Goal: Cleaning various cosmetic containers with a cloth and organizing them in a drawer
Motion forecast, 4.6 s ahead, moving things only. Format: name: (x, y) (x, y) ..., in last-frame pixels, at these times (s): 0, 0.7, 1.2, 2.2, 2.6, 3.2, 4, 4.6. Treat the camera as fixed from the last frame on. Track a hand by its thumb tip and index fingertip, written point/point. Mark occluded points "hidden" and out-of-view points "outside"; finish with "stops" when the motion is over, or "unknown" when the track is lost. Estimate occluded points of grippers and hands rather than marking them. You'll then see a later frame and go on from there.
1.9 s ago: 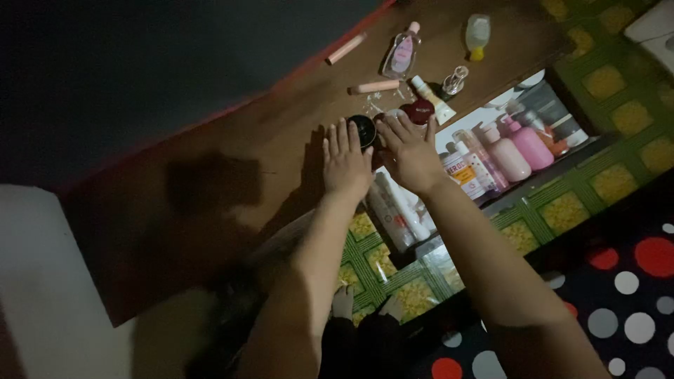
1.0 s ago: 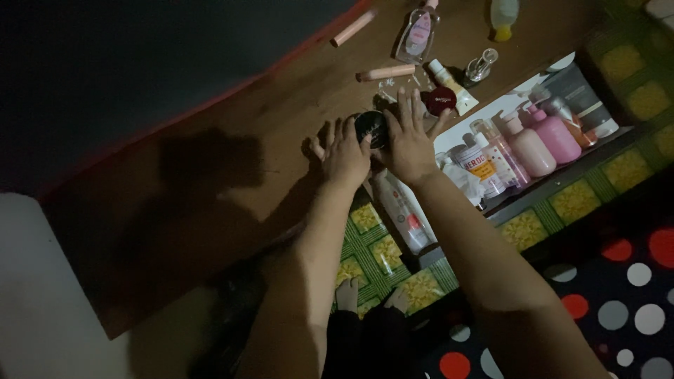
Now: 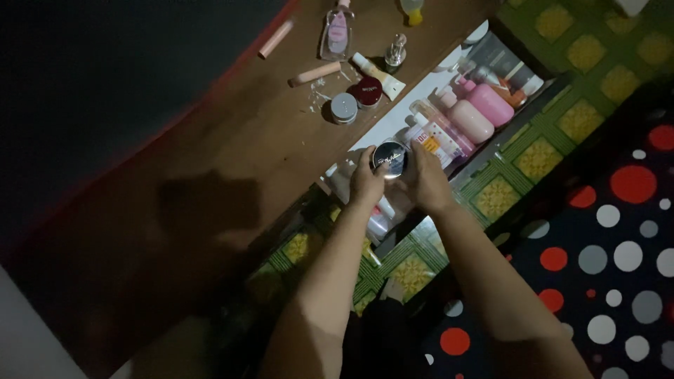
round black compact with gold rim: (390, 160) (403, 140) (468, 104) (569, 89) (581, 98) (545, 84) (569, 72) (539, 102)
white cloth: hidden (426, 151) (490, 130) (617, 109) (640, 133) (607, 145) (587, 138) (666, 158)
left hand: (387, 165)/(372, 145) (407, 144)/(395, 132) (468, 109)/(464, 84) (566, 101)/(561, 55) (562, 87)/(536, 76) (539, 84)/(542, 75) (541, 88)/(533, 69) (527, 99)/(528, 90)
right hand: (396, 185)/(414, 140) (442, 145)/(437, 122) (485, 109)/(497, 82) (621, 88)/(601, 57) (634, 107)/(629, 73) (570, 147)/(624, 83) (593, 108)/(625, 57) (600, 168)/(673, 99)

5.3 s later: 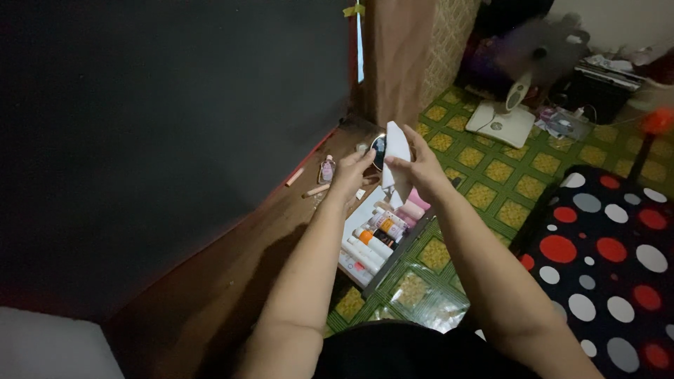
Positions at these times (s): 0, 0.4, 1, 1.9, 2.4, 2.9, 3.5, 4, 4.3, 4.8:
round black compact with gold rim: (380, 151) (374, 155) (378, 157) (400, 152) (397, 157) (400, 145) (385, 154) (392, 152) (396, 152) (391, 151)
white cloth: (396, 158) (392, 164) (395, 162) (375, 141) (384, 140) (382, 139) (375, 158) (379, 135) (386, 137) (376, 138)
left hand: (372, 152)/(380, 152) (382, 157)/(376, 154) (393, 170)/(382, 142) (374, 146)/(363, 142) (379, 141)/(376, 141) (383, 146)/(382, 142) (368, 142)/(390, 143) (377, 140)/(381, 142) (386, 142)/(379, 133) (377, 145)/(368, 135)
right hand: (388, 159)/(402, 126) (390, 162)/(397, 141) (401, 150)/(396, 143) (411, 141)/(397, 142) (404, 144)/(395, 147) (411, 133)/(410, 134) (393, 140)/(398, 139) (398, 137)/(404, 141) (407, 139)/(403, 141) (399, 138)/(399, 136)

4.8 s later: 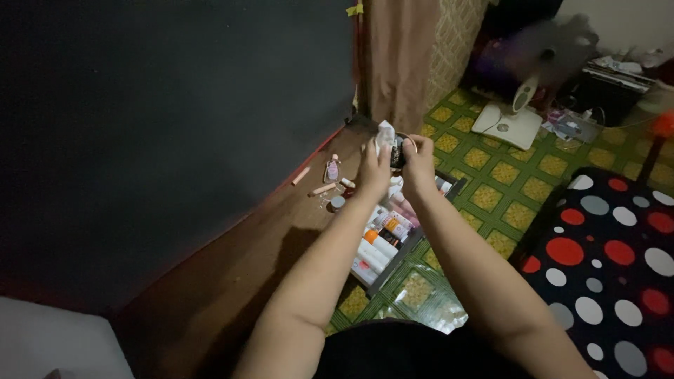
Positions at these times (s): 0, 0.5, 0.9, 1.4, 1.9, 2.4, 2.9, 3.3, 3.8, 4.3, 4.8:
round black compact with gold rim: (399, 152) (395, 151) (387, 149) (388, 151) (389, 155) (382, 150) (390, 154) (392, 158) (394, 147) (399, 142) (399, 142)
white cloth: (384, 139) (378, 139) (367, 141) (366, 140) (398, 139) (417, 143) (404, 143) (400, 142) (407, 145) (410, 153) (412, 153)
left hand: (386, 145)/(377, 135) (383, 145)/(374, 138) (382, 144)/(375, 142) (385, 146)/(344, 129) (383, 159)/(374, 145) (379, 154)/(375, 151) (394, 159)/(388, 161) (397, 160)/(394, 157) (397, 154)/(397, 147) (391, 146)/(385, 147) (399, 155)/(387, 146)
right hand: (407, 139)/(408, 137) (405, 141)/(405, 141) (397, 147)/(400, 148) (400, 144)/(390, 152) (397, 149)/(413, 145) (421, 142)/(444, 114) (406, 155)/(408, 138) (407, 145)/(402, 129) (406, 140)/(408, 124) (410, 144)/(415, 134) (412, 142)/(414, 134)

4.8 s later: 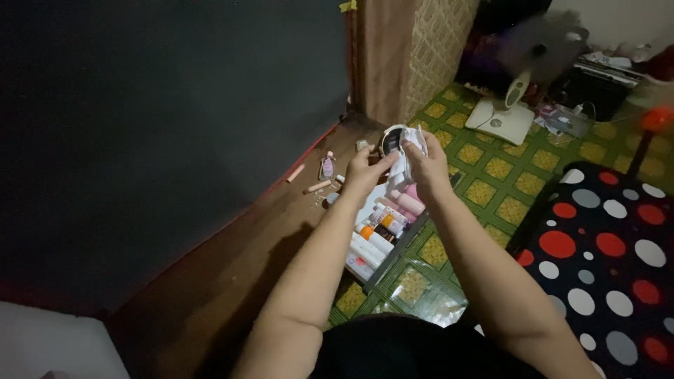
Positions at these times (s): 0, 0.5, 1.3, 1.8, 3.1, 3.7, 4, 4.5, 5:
round black compact with gold rim: (394, 142) (396, 143) (389, 151) (388, 157) (373, 151) (389, 150) (392, 153) (390, 155) (383, 148)
white cloth: (408, 153) (406, 154) (401, 139) (398, 146) (390, 136) (398, 164) (403, 168) (402, 160) (399, 166)
left hand: (394, 155)/(383, 147) (389, 154)/(384, 153) (388, 156)/(387, 160) (386, 160)/(390, 166) (372, 155)/(377, 154) (384, 160)/(381, 154) (381, 160)/(381, 164) (383, 166)/(378, 155) (373, 158)/(368, 149)
right hand: (407, 142)/(409, 134) (409, 144)/(413, 134) (404, 137)/(408, 117) (396, 138)/(399, 124) (391, 175)/(380, 144) (400, 147)/(405, 136) (406, 148)/(403, 146) (405, 144)/(403, 139) (405, 155)/(404, 149)

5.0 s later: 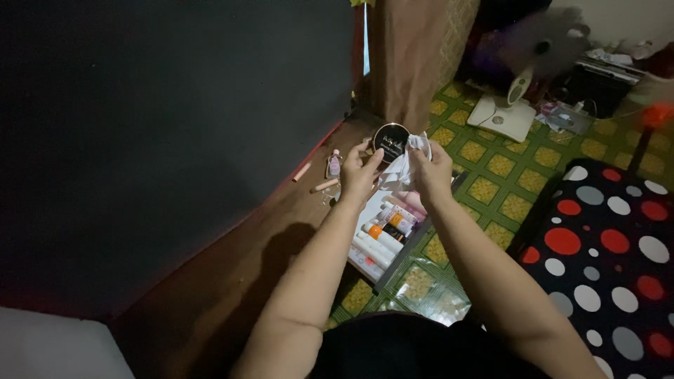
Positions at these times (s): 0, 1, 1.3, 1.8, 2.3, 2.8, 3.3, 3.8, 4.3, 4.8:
round black compact with gold rim: (391, 142) (407, 153) (396, 153) (371, 186) (354, 214) (348, 219) (348, 223) (347, 226) stops
white cloth: (406, 161) (412, 172) (401, 168) (387, 205) (374, 234) (365, 234) (366, 229) hidden hidden hidden
left hand: (381, 152)/(375, 143) (382, 165)/(377, 156) (377, 172)/(364, 165) (367, 212)/(349, 200) (363, 240)/(349, 238) (360, 241)/(348, 238) (366, 259)/(353, 246) (375, 256)/(355, 248) stops
right hand: (413, 150)/(412, 144) (407, 161)/(405, 144) (399, 157)/(394, 151) (382, 197)/(379, 190) (370, 232)/(364, 222) (364, 234)/(358, 221) (374, 244)/(360, 228) (374, 248)/(359, 237) (366, 246)/(351, 235) (365, 243)/(351, 232)

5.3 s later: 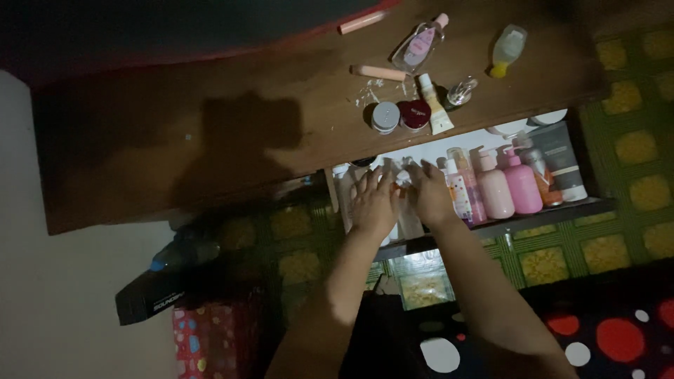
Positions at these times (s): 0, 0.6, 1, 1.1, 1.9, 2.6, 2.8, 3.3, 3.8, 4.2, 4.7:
white cloth: (405, 174) (396, 122) (397, 126) (398, 130) (444, 93) (485, 79) (479, 98) (490, 93) (501, 82) (488, 85) (500, 70)
small jar with grey lid: (385, 116) (385, 116) (383, 120) (386, 123) (490, 90) (583, 214) (585, 234) (581, 250) (601, 204) (541, 193) (603, 178)
left hand: (397, 191)/(389, 169) (383, 148)/(375, 103) (383, 146)/(375, 114) (386, 149)/(377, 117) (433, 97)/(435, 59) (465, 120)/(470, 77) (455, 109)/(462, 29) (447, 121)/(483, 53) (458, 85)/(450, 33) (477, 90)/(464, 46) (482, 74)/(486, 39)
right hand: (410, 187)/(409, 165) (402, 153)/(395, 120) (399, 156)/(396, 124) (396, 151)/(398, 122) (480, 65)/(465, 37) (539, 49)/(474, 49) (502, 63)/(477, 31) (515, 48)/(497, 27) (540, 50)/(535, 26) (494, 68)/(503, 44) (525, 49)/(534, 13)

